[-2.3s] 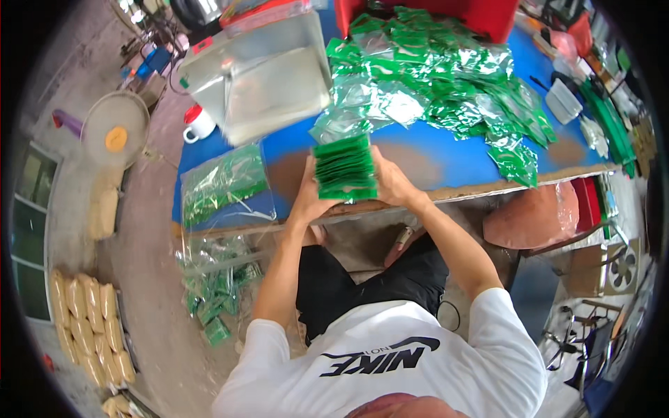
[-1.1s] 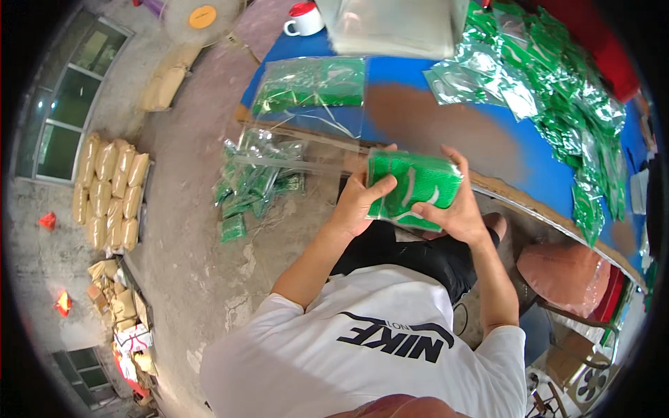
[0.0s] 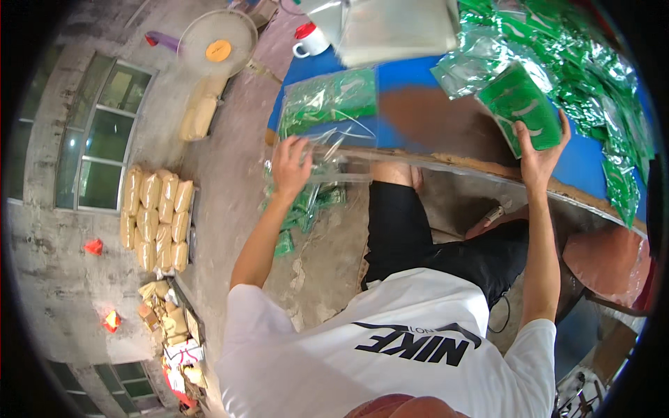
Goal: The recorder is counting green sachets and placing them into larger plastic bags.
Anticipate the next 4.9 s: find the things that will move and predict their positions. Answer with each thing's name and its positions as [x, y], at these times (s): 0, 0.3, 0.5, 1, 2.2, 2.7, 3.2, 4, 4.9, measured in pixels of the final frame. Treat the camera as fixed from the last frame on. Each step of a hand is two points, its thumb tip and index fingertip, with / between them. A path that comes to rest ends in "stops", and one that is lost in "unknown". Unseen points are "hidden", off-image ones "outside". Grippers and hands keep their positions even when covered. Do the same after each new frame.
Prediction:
stack of green sachets: [520, 109] [524, 103] [517, 104] [453, 133] [386, 102] [392, 83] [396, 85] [370, 89] [364, 87]
large clear plastic bag of sachets: [327, 117] [352, 114] [374, 123] [374, 119] [384, 125] [406, 116] [405, 128] [345, 115] [337, 115]
left hand: [308, 152]/[305, 140] [357, 145]/[356, 137] [412, 138]/[408, 130] [406, 100]/[402, 97] [322, 94]/[315, 89] [345, 90]/[355, 82] [366, 124]/[361, 88] [333, 133]/[349, 106] [418, 172]/[423, 168]
right hand: [519, 122]/[558, 110] [517, 121]/[566, 106] [515, 115]/[558, 97] [458, 120]/[452, 115] [389, 96]/[393, 97] [402, 95]/[422, 87] [434, 161]/[433, 142] [470, 92]/[493, 60] [445, 180]/[453, 153]

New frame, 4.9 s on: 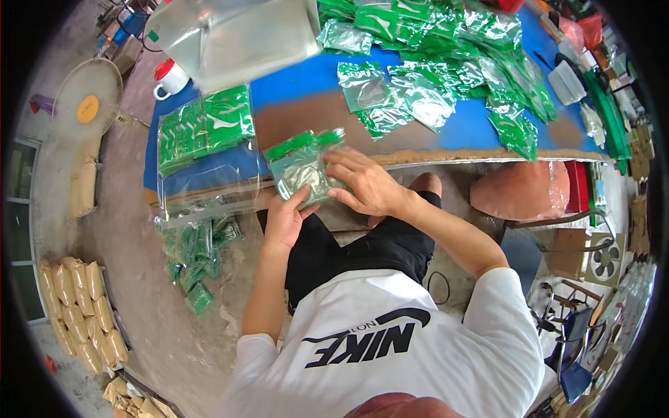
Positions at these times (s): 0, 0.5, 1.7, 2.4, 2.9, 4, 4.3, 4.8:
stack of green and clear sachets: [298, 170] [299, 178] [331, 164] [312, 179] [329, 181] [332, 185] [334, 176] [309, 188]
left hand: [304, 186]/[307, 179] [306, 195]/[302, 181] [336, 181]/[330, 165] [320, 207]/[328, 180] [332, 210]/[320, 182] [334, 214]/[325, 185] [335, 203]/[329, 179] [315, 212]/[306, 190]
right hand: [334, 186]/[334, 157] [336, 187]/[336, 140] [389, 152]/[392, 125] [384, 152]/[379, 147] [444, 82]/[443, 39] [460, 67]/[441, 49] [466, 61]/[433, 40] [382, 30]/outside

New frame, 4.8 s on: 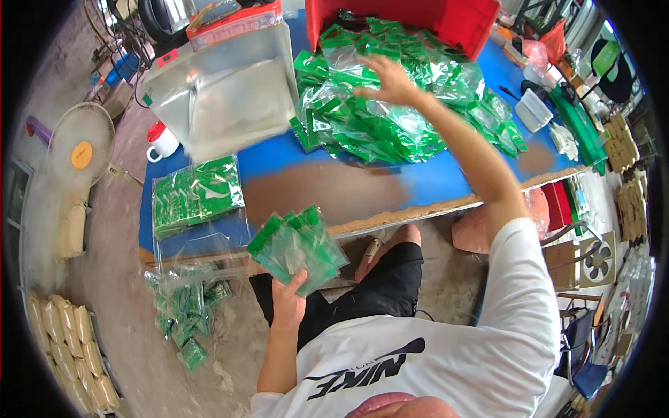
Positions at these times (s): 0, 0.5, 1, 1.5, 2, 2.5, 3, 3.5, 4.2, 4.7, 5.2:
stack of green and clear sachets: [297, 250] [304, 250] [297, 248] [285, 251] [298, 240] [297, 240] [286, 253] [293, 242] [276, 193] [282, 220] [293, 238]
left hand: [304, 272]/[294, 251] [308, 273]/[300, 254] [303, 274]/[294, 251] [296, 270]/[292, 252] [309, 262]/[300, 244] [304, 260]/[302, 243] [290, 274]/[286, 255] [276, 259]/[285, 241] [290, 214]/[253, 177] [298, 239]/[285, 221] [301, 257]/[296, 240]
right hand: [357, 93]/[358, 58] [381, 109]/[378, 80] [311, 120]/[330, 90] [345, 178]/[354, 148] [340, 186]/[345, 157] [341, 196]/[353, 162] [305, 220]/[300, 178] [309, 239]/[311, 197] [292, 213]/[298, 168] [301, 251]/[301, 213] [330, 235]/[324, 224]

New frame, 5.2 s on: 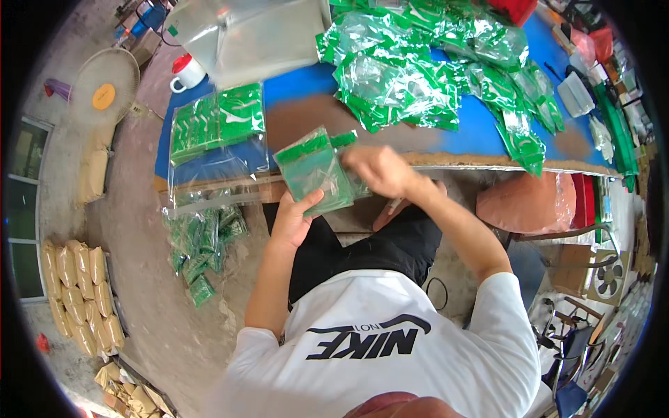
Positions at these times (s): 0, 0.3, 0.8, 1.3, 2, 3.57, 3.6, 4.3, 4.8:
stack of green and clear sachets: [314, 172] [321, 186] [333, 182] [320, 189] [301, 185] [316, 122] [318, 123] [323, 170] [332, 173]
left hand: [319, 192]/[317, 176] [325, 212]/[322, 191] [335, 204]/[345, 184] [328, 209]/[325, 190] [303, 215]/[299, 192] [335, 151]/[316, 113] [335, 152]/[325, 120] [326, 187]/[321, 171] [331, 191]/[327, 175]
right hand: [353, 172]/[348, 161] [362, 80]/[376, 58] [387, 151]/[400, 147] [353, 185]/[344, 159] [369, 162]/[369, 117] [329, 153]/[339, 113] [330, 154]/[339, 114] [397, 113]/[407, 82] [382, 121]/[383, 97]

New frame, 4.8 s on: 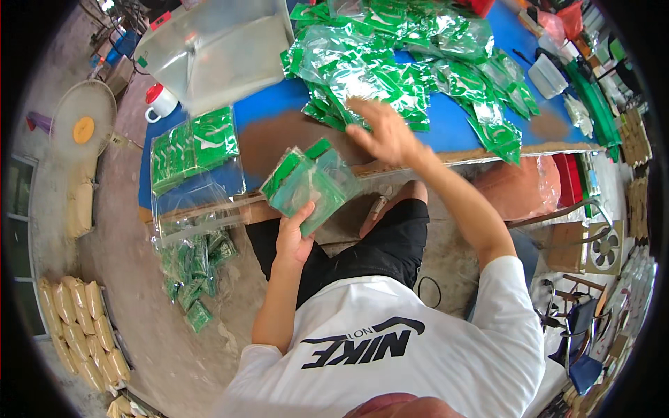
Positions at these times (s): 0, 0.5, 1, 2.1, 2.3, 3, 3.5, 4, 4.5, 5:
stack of green and clear sachets: [308, 186] [297, 191] [294, 217] [313, 193] [302, 188] [289, 193] [272, 210] [318, 219] [282, 196] [309, 197]
left hand: [309, 204]/[304, 189] [302, 217]/[298, 197] [293, 252]/[288, 220] [310, 223]/[308, 204] [295, 220]/[309, 192] [287, 226]/[303, 196] [274, 252]/[266, 219] [299, 255]/[305, 212] [277, 232]/[291, 202] [312, 220]/[307, 201]
right hand: [351, 130]/[351, 106] [346, 217]/[333, 174] [368, 172]/[357, 150] [361, 102]/[378, 86] [349, 147]/[349, 153] [334, 181]/[328, 181] [346, 170]/[350, 164] [343, 201]/[343, 204] [406, 93]/[420, 94] [311, 154]/[308, 145]

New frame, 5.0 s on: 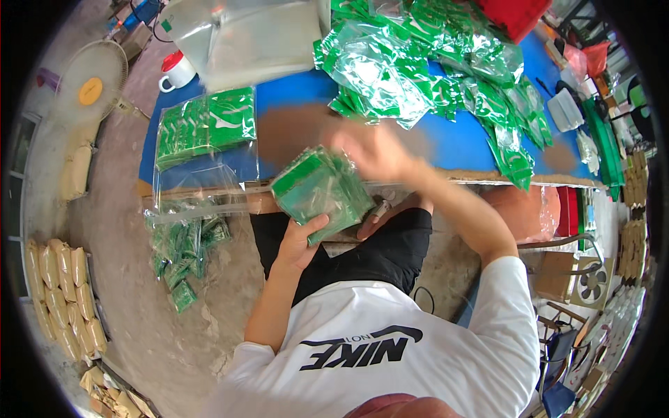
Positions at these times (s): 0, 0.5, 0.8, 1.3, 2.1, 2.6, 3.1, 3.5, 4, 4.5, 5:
stack of green and clear sachets: [321, 193] [301, 186] [305, 183] [285, 166] [297, 125] [303, 126] [309, 174] [306, 164] [332, 150] [345, 181] [320, 213]
left hand: [321, 218]/[318, 197] [296, 218]/[307, 192] [303, 214]/[307, 190] [283, 203]/[292, 166] [306, 154]/[268, 99] [313, 165]/[302, 126] [321, 197]/[303, 144] [317, 193]/[305, 149] [279, 176]/[280, 153] [328, 209]/[308, 170] [269, 202]/[268, 170]
right hand: [335, 151]/[330, 140] [348, 196]/[343, 171] [366, 77]/[365, 50] [340, 147]/[334, 141] [305, 165]/[315, 103] [313, 170]/[323, 117] [337, 127]/[345, 110] [316, 198]/[313, 144] [339, 175]/[344, 140] [355, 206]/[431, 133] [313, 223]/[323, 179]

